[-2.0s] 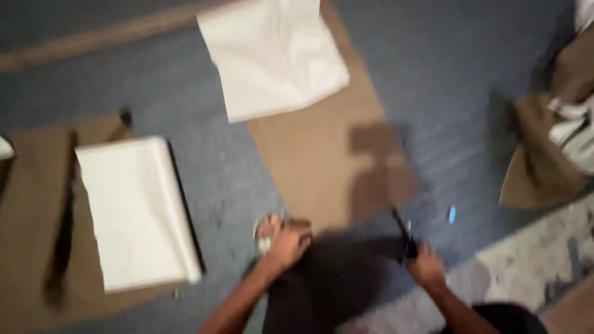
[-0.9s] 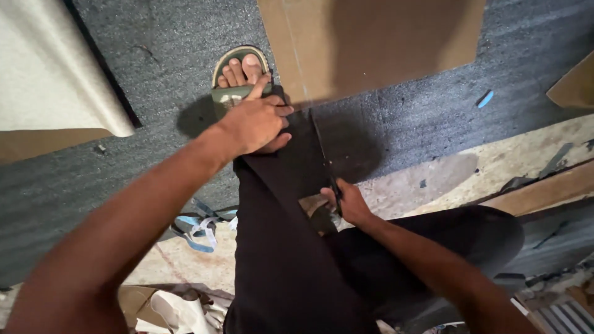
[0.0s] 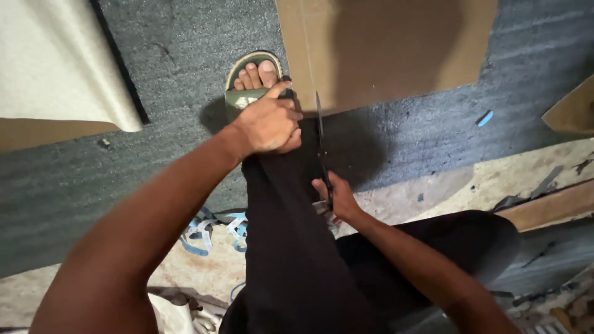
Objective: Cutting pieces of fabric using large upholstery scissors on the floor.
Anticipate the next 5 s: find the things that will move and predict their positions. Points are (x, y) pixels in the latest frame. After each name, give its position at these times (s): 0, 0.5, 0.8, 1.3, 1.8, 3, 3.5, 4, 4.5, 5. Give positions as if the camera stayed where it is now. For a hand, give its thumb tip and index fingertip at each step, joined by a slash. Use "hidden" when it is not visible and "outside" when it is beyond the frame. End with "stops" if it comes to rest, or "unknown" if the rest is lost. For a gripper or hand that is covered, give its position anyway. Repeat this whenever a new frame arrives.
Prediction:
large black-handled scissors: (323, 153) (319, 145) (317, 136) (312, 118) (312, 95) (297, 32) outside outside (351, 52) (364, 90)
chalk-marked brown fabric panel: (382, 48) (382, 48) (382, 48) (382, 48) (382, 48) (382, 48) (382, 48) (382, 48) (382, 48) outside
left hand: (293, 124)/(289, 92) (290, 125)/(282, 96) (288, 127)/(282, 104) (287, 133)/(274, 110) (291, 147)/(275, 135) (286, 140)/(273, 114) (288, 148)/(278, 129) (292, 150)/(285, 129) (311, 139)/(309, 121) (306, 132)/(313, 125)
right hand: (315, 181)/(320, 185) (311, 174)/(318, 182) (308, 165)/(317, 172) (305, 152)/(312, 157) (304, 133)/(308, 140) (294, 74)/(300, 91) (293, 37)/(300, 59) (290, 21)/(297, 40) (366, 96)/(375, 83) (388, 128)/(390, 116)

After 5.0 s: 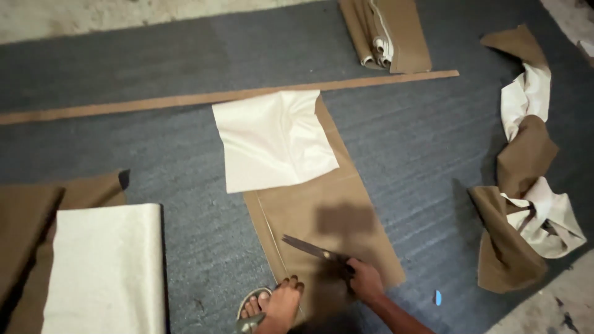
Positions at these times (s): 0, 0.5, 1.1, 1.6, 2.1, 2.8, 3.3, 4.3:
large black-handled scissors: (325, 254) (400, 301) (395, 236) (396, 246) (403, 238) (328, 300) (322, 296) (301, 267)
chalk-marked brown fabric panel: (302, 190) (341, 230) (348, 226) (333, 215) (319, 205) (310, 218) stops
left hand: (294, 298)/(298, 290) (324, 325)/(324, 323) (314, 225)/(313, 221) unknown
right hand: (352, 277)/(349, 267) (418, 305)/(409, 301) (386, 261)/(389, 261) (388, 272)/(393, 273) (399, 264)/(403, 265) (336, 327)/outside (330, 321)/(342, 330) (305, 291)/(317, 299)

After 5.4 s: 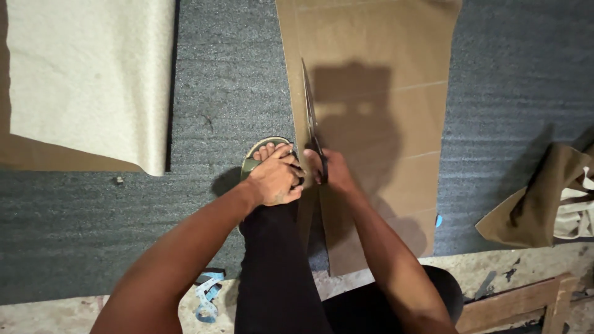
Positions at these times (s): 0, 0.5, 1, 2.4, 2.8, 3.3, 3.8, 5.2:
large black-handled scissors: (312, 125) (309, 100) (304, 76) (357, 208) (333, 196) (325, 179) (324, 173) (312, 104)
chalk-marked brown fabric panel: (371, 116) (371, 116) (371, 116) (373, 146) (381, 120) stops
left hand: (298, 194)/(292, 182) (299, 195)/(293, 184) (300, 196)/(291, 185) (311, 190)/(315, 174) (313, 189)/(309, 176) (312, 191)/(303, 185) (310, 191)/(302, 185) (312, 192)/(303, 180)
right hand: (308, 152)/(315, 169) (306, 127)/(313, 146) (301, 102)/(310, 122) (367, 236)/(366, 241) (332, 227)/(338, 233) (321, 205)/(325, 212) (319, 198)/(323, 205) (310, 129)/(315, 144)

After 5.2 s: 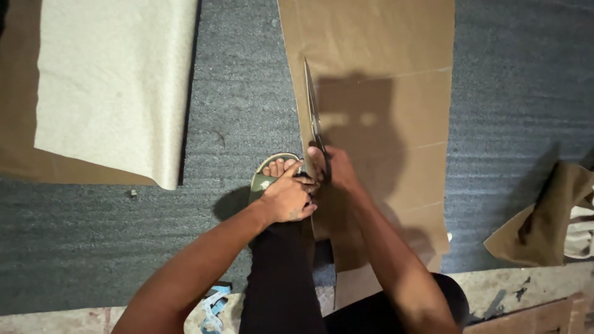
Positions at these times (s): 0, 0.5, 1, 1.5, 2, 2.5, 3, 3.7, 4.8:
large black-handled scissors: (315, 123) (312, 95) (308, 75) (369, 91) (429, 149) (436, 139) (436, 153) (420, 175) hidden
chalk-marked brown fabric panel: (381, 135) (381, 135) (381, 135) (381, 135) (381, 135) (381, 135) (381, 135) (381, 135) (366, 155)
narrow brown and white fabric strip: hidden hidden (298, 106) (298, 106) (313, 140) (278, 50) (308, 75) hidden outside
left hand: (312, 209)/(304, 196) (311, 209)/(309, 188) (312, 209)/(312, 186) (319, 209)/(317, 192) (308, 150)/(311, 148) (300, 127)/(289, 95) (295, 126)/(289, 123) unknown
right hand: (312, 148)/(316, 162) (308, 122)/(315, 138) (302, 98)/(310, 116) (355, 127)/(357, 136) (406, 169)/(412, 179) (411, 165)/(421, 174) (415, 174)/(423, 182) (405, 187)/(410, 188) unknown

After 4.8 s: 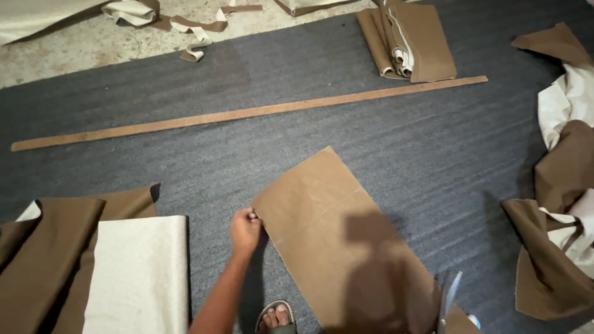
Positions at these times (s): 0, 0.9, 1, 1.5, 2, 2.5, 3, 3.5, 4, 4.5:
large black-handled scissors: hidden (426, 285) (413, 267) (439, 272) (430, 225) (446, 149) (399, 166) (399, 171) (390, 239) (341, 318)
chalk-marked brown fabric panel: (351, 252) (345, 246) (333, 251) (308, 245) (312, 251) (342, 192) (347, 180) (343, 181) (338, 177) (329, 193)
left hand: (255, 219)/(252, 211) (253, 212)/(250, 206) (228, 217)/(223, 215) (192, 240)/(182, 246) (184, 250)/(172, 242) (264, 256)/(249, 247) (267, 257)/(247, 245) (273, 247)/(260, 234) (274, 253)/(265, 235) (295, 259)/(292, 252)

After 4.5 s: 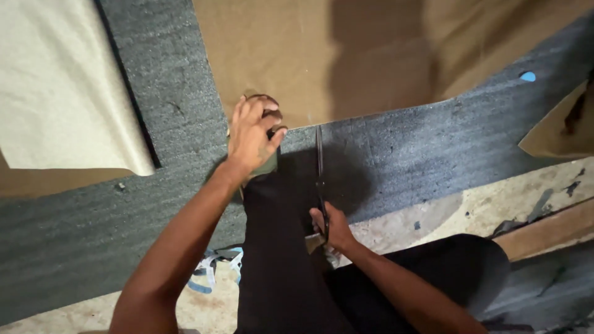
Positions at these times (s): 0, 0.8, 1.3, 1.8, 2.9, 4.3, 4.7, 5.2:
large black-handled scissors: (320, 184) (316, 159) (317, 157) (315, 142) (308, 80) (301, 15) (362, 101) (355, 152)
chalk-marked brown fabric panel: (371, 51) (371, 51) (371, 51) (371, 51) (371, 51) (371, 51) (400, 15) (384, 15)
left hand: (281, 133)/(278, 122) (281, 133)/(278, 127) (280, 135)/(277, 128) (277, 138)/(275, 132) (277, 136)/(276, 131) (277, 137)/(275, 130) (335, 105)/(336, 73) (321, 98)/(317, 52)
right hand: (312, 211)/(317, 219) (308, 186)/(312, 193) (309, 185)/(313, 193) (307, 170)/(312, 179) (304, 116)/(306, 126) (294, 51)/(304, 73) (340, 134)/(344, 151) (341, 175)/(345, 189)

